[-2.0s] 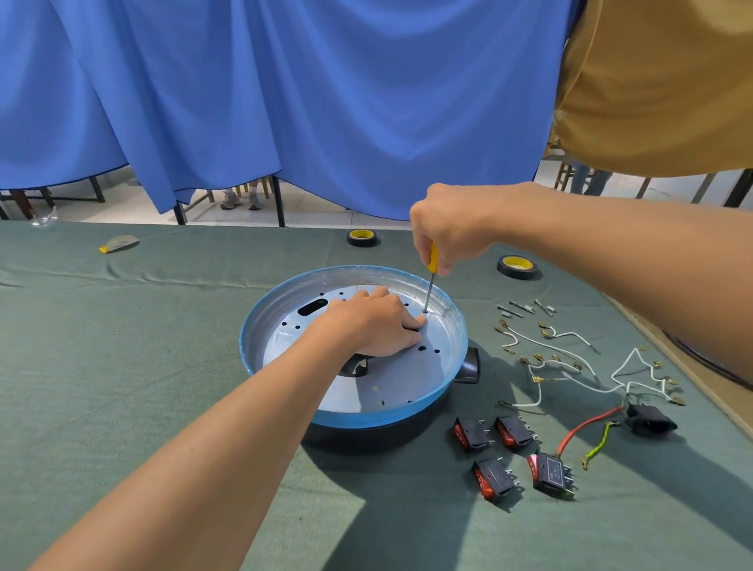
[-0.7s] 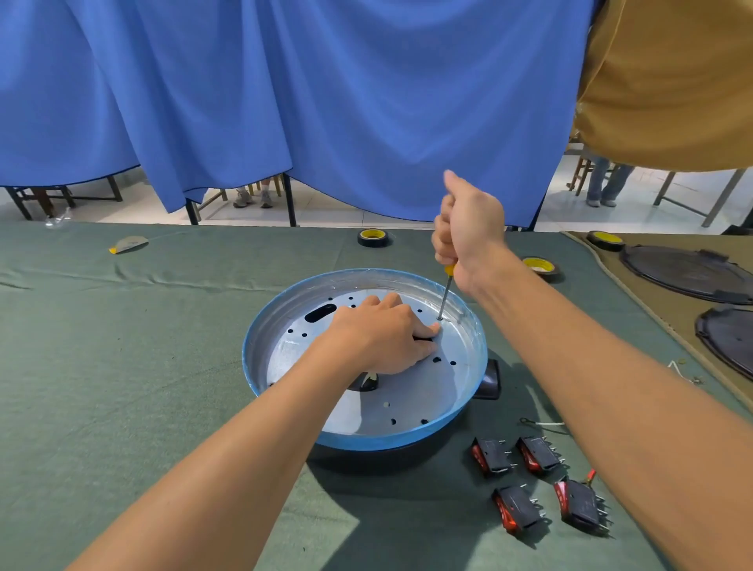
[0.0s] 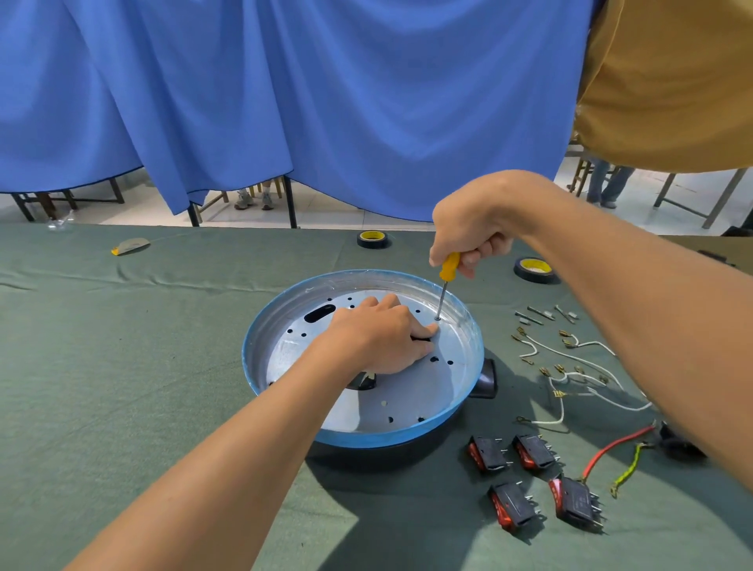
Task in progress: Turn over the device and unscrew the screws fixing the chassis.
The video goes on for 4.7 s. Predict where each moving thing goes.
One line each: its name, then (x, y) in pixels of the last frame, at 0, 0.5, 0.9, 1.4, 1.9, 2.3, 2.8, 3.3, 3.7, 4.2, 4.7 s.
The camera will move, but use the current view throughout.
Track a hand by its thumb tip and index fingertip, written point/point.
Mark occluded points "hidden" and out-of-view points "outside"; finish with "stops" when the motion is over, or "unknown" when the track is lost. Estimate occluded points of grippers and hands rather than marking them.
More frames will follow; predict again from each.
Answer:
right hand: (441, 261)/(470, 274) (414, 247)/(463, 247) (432, 248)/(469, 248) (439, 265)/(447, 259) (418, 265)/(442, 255) (411, 240)/(459, 244) (427, 255)/(442, 253) (427, 233)/(456, 242) (440, 246)/(446, 246) (416, 240)/(463, 245) (427, 264)/(439, 259)

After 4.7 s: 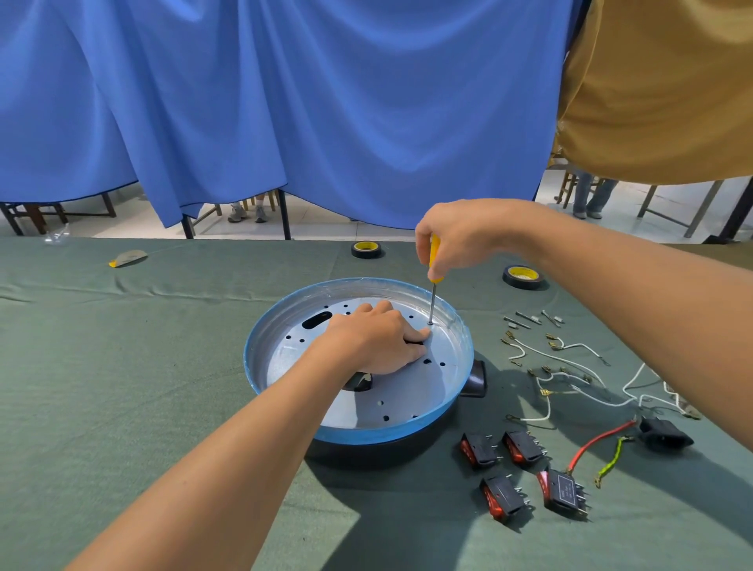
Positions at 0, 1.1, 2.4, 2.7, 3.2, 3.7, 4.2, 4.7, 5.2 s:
left hand: (427, 340)/(430, 328) (432, 338)/(430, 329) (423, 318)/(381, 302) (423, 317)/(381, 302) (423, 314)/(388, 307) (424, 314)/(391, 307) (424, 313)/(390, 308) (423, 314)/(390, 308) (425, 313)/(395, 311)
right hand: (419, 271)/(430, 267) (432, 278)/(452, 275) (420, 252)/(457, 253) (408, 254)/(450, 257) (427, 248)/(440, 258) (426, 271)/(443, 271) (424, 284)/(436, 273) (408, 274)/(439, 269) (428, 251)/(462, 261)

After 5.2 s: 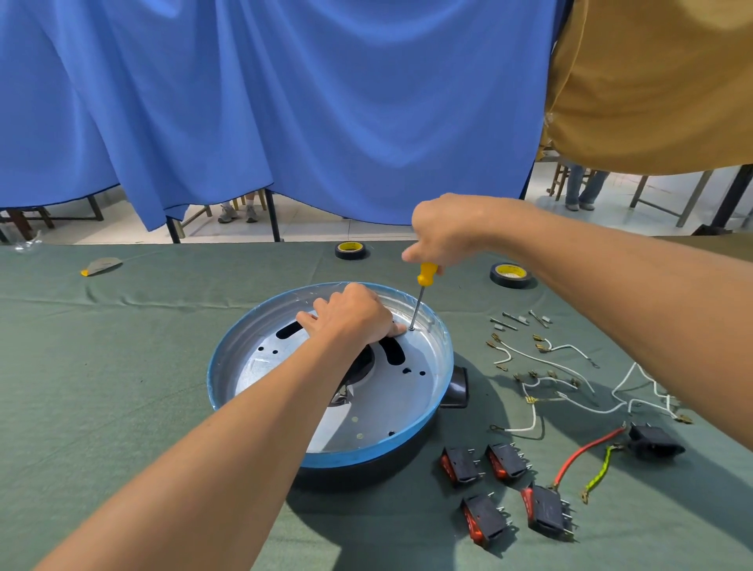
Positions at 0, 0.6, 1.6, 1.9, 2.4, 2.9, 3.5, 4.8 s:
yellow-handled screwdriver: (425, 284) (421, 282) (418, 282) (419, 282) (416, 281) (419, 282) (420, 280) (460, 273)
left hand: (407, 318)/(376, 316) (405, 317)/(376, 316) (405, 318)/(376, 316) (404, 317)/(374, 314) (404, 317)/(376, 315) (405, 318)/(377, 315) (407, 322)/(413, 314) (411, 315)/(408, 315)
right hand: (406, 253)/(441, 264) (397, 246)/(433, 252) (396, 246)/(427, 253) (392, 242)/(434, 247) (398, 251)/(420, 256) (400, 246)/(425, 253) (416, 253)/(407, 238) (461, 244)/(469, 231)

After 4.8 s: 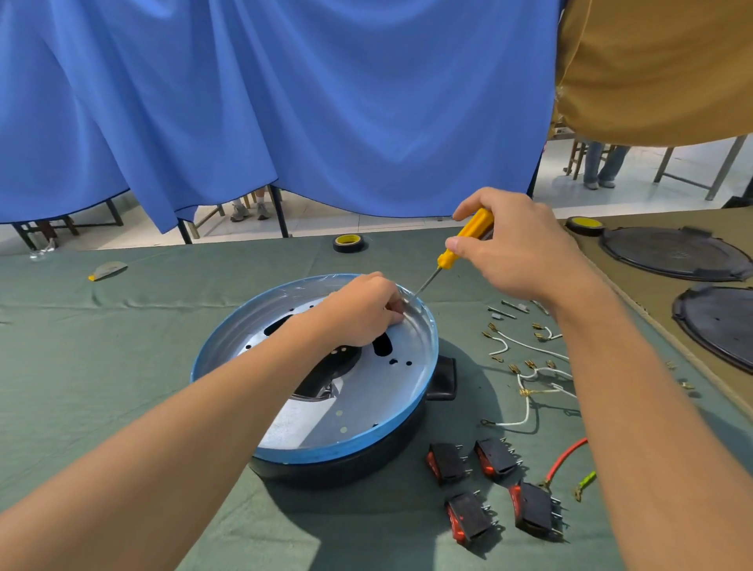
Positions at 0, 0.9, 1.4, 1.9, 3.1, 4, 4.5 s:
yellow-handled screwdriver: (445, 263) (453, 247) (435, 262) (433, 280) (426, 280) (426, 280) (420, 284)
left hand: (402, 308)/(399, 308) (391, 303)/(379, 304) (399, 309)/(380, 311) (394, 299)/(393, 301) (393, 300)/(399, 302) (397, 298)/(394, 302) (388, 298)/(380, 307)
right hand: (444, 233)/(453, 218) (451, 214)/(463, 199) (432, 230)/(441, 218) (427, 252)/(440, 236) (424, 254)/(431, 243) (422, 255)/(437, 258) (414, 260)/(429, 259)

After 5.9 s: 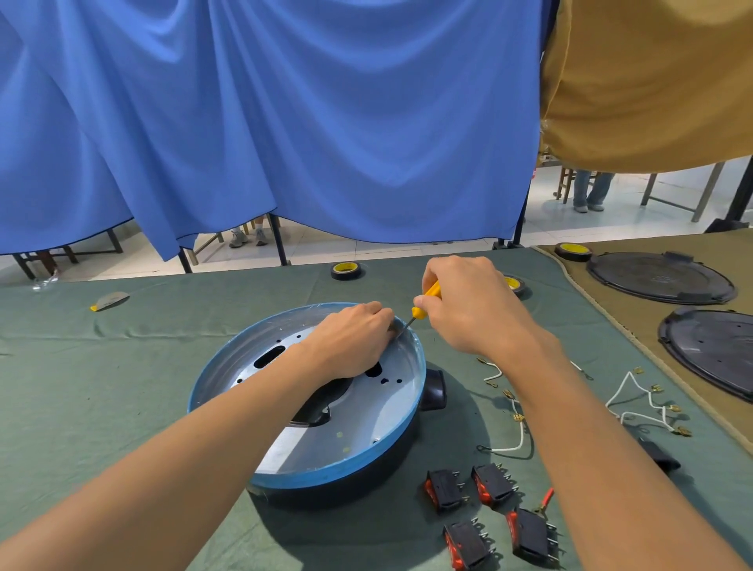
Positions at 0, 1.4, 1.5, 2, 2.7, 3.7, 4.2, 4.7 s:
yellow-handled screwdriver: (419, 312) (454, 258) (506, 257) (509, 269) (472, 326) (496, 285) (476, 297) (459, 304)
round blue-rimmed metal chassis plate: (308, 393) (310, 393) (310, 393) (310, 393) (310, 391) (412, 290) (410, 305) (406, 310)
black plastic ring housing with handles: (324, 494) (324, 494) (324, 494) (324, 494) (324, 494) (324, 494) (324, 412) (313, 412)
long metal screw: hidden (398, 300) (415, 287) (466, 277) (465, 349) (471, 349) stops
left hand: (394, 326)/(384, 329) (393, 270)/(389, 279) (410, 263)/(406, 272) (457, 261)/(452, 274) (388, 316)/(375, 305) (391, 327)/(376, 312) (427, 355)/(375, 376) (414, 355)/(394, 380)
right hand: (412, 290)/(426, 291) (456, 209)/(473, 230) (513, 184)/(509, 208) (465, 288)/(469, 283) (470, 333)/(479, 331) (493, 303)/(490, 304) (470, 315)/(476, 309) (447, 325)/(448, 329)

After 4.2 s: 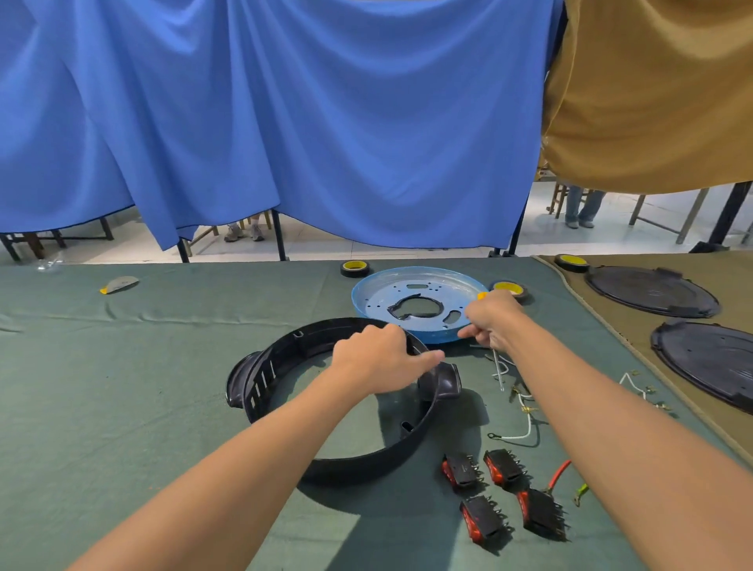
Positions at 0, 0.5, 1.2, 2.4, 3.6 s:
yellow-handled screwdriver: (484, 299) (472, 303) (457, 293) (487, 314) (430, 425)
black plastic ring housing with handles: (341, 398) (334, 397) (326, 392) (327, 415) (293, 416)
left hand: (442, 349)/(391, 366) (432, 348)/(411, 370) (421, 330)/(400, 360) (439, 382)/(398, 397) (403, 391)/(384, 394)
right hand: (478, 316)/(483, 310) (459, 323)/(460, 327) (446, 309)/(445, 319) (479, 335)/(479, 337) (451, 418)/(407, 420)

